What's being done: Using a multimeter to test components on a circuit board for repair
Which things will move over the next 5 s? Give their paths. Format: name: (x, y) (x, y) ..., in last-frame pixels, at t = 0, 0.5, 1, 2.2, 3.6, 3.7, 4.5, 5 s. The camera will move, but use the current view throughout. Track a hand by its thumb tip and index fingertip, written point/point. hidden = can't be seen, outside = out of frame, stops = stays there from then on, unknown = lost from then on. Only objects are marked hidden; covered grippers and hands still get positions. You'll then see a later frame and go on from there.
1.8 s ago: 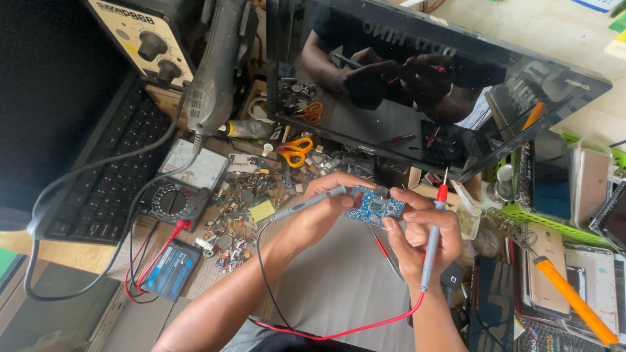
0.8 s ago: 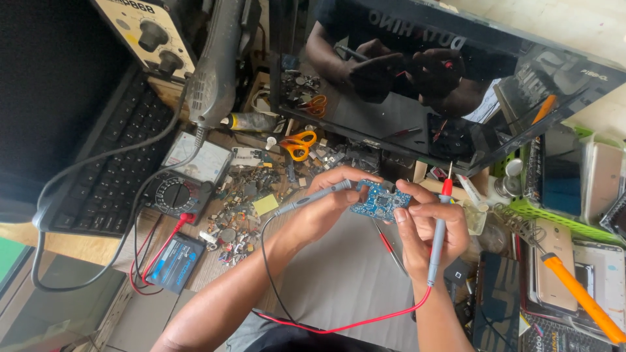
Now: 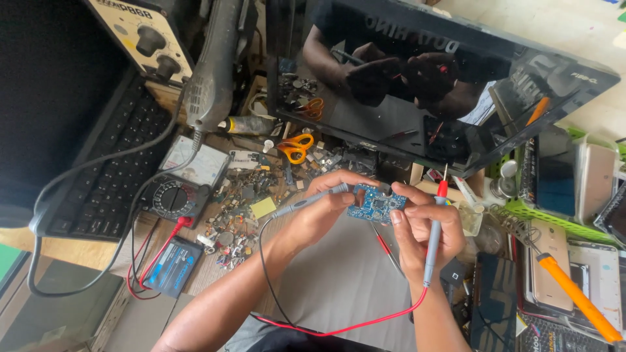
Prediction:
right hand: (397, 212)/(409, 215) (395, 212)/(408, 214) (397, 209)/(409, 212) (402, 212)/(414, 217) (406, 211)/(416, 215) (406, 211)/(417, 216) (408, 212)/(418, 216) (415, 212)/(417, 214)

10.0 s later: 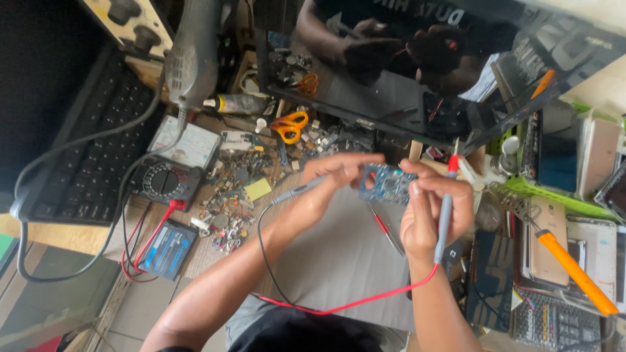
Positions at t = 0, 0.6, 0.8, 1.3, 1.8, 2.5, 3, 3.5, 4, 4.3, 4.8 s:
small blue circuit board: (388, 184) (325, 240) (322, 240) (324, 236) (324, 237) (325, 238) (325, 240) (323, 238) (334, 243) (327, 245) (327, 248)
grey probe with red lead: (446, 209) (381, 254) (376, 246) (372, 238) (369, 238) (369, 240) (386, 260) (356, 258) (354, 259) (357, 258) (384, 252)
grey probe with black lead: (306, 187) (278, 286) (282, 294) (281, 285) (283, 284) (284, 286) (283, 287) (273, 290) (276, 289) (280, 288) (284, 287)
left hand: (348, 170)/(377, 157) (313, 265)/(317, 253) (312, 266)/(317, 257) (313, 266)/(317, 254) (316, 267)/(318, 256) (314, 268)/(318, 257) (315, 267)/(315, 256) (310, 267)/(311, 254) (311, 264)/(312, 251) (313, 262)/(314, 252) (317, 262)/(318, 250)
right hand: (417, 181)/(422, 183) (367, 235)/(350, 211) (342, 241)/(338, 227) (338, 237)/(334, 241) (335, 236)/(333, 241) (333, 238)/(334, 242) (359, 244)/(346, 239) (328, 254)/(339, 241) (340, 270)/(338, 246) (320, 267)/(343, 246) (369, 233)/(360, 219)

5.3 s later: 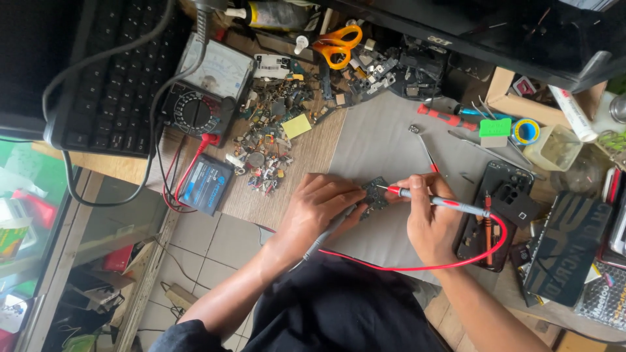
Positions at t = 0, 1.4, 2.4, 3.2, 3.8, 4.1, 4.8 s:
grey probe with red lead: (438, 201) (430, 201) (429, 201) (429, 203) (408, 211) (449, 202) (435, 193)
grey probe with black lead: (328, 232) (333, 232) (333, 232) (340, 236) (329, 231) (326, 217) (330, 210)
right hand: (416, 178)/(401, 189) (404, 176)/(395, 186) (402, 177)/(394, 188) (403, 179)/(395, 185) (396, 189)/(381, 172) (417, 185)/(406, 169) (404, 181)/(399, 186)

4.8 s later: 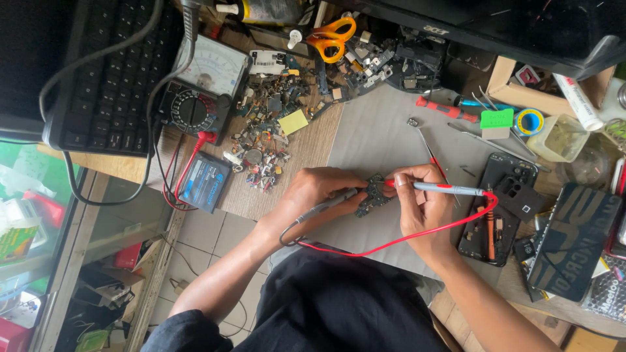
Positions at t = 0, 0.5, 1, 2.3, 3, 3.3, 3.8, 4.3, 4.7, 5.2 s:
left hand: (364, 199)/(368, 192) (365, 200)/(367, 192) (364, 197)/(367, 191) (367, 197)/(365, 195) (362, 202)/(362, 197) stops

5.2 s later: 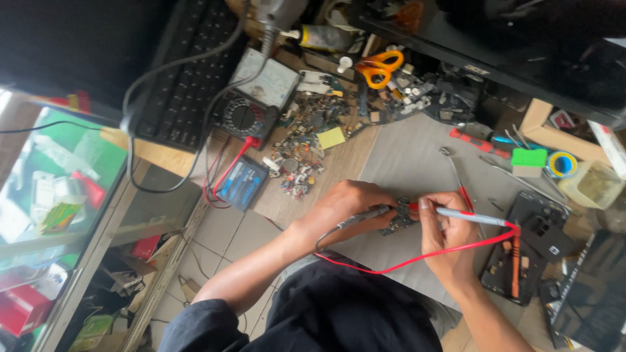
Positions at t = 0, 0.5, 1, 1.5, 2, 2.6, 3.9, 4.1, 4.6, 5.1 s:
small blue circuit board: (401, 215) (398, 216) (396, 219) (403, 201) (408, 203) stops
grey probe with red lead: (458, 214) (464, 224) (417, 228) (425, 226) (456, 243) (456, 240) (454, 239) (452, 238) (453, 239) (466, 246)
grey probe with black lead: (363, 217) (363, 217) (338, 208) (342, 219) (346, 230) stops
left hand: (397, 220)/(394, 215) (392, 219)/(394, 216) (380, 201)/(383, 189) (385, 210)/(387, 199) (390, 225)/(390, 218) (392, 224)/(394, 217) (394, 222)/(394, 217) (395, 223)/(394, 218) (389, 217)/(389, 221) (390, 223)/(391, 217)
right hand: (425, 201)/(422, 200) (432, 202)/(425, 198) (377, 234)/(400, 209) (398, 216)/(402, 203) (430, 219)/(432, 201) (430, 217)/(424, 219) (428, 218)/(421, 218) (427, 217)/(421, 218) (429, 218)/(421, 221) (452, 217)/(444, 204)

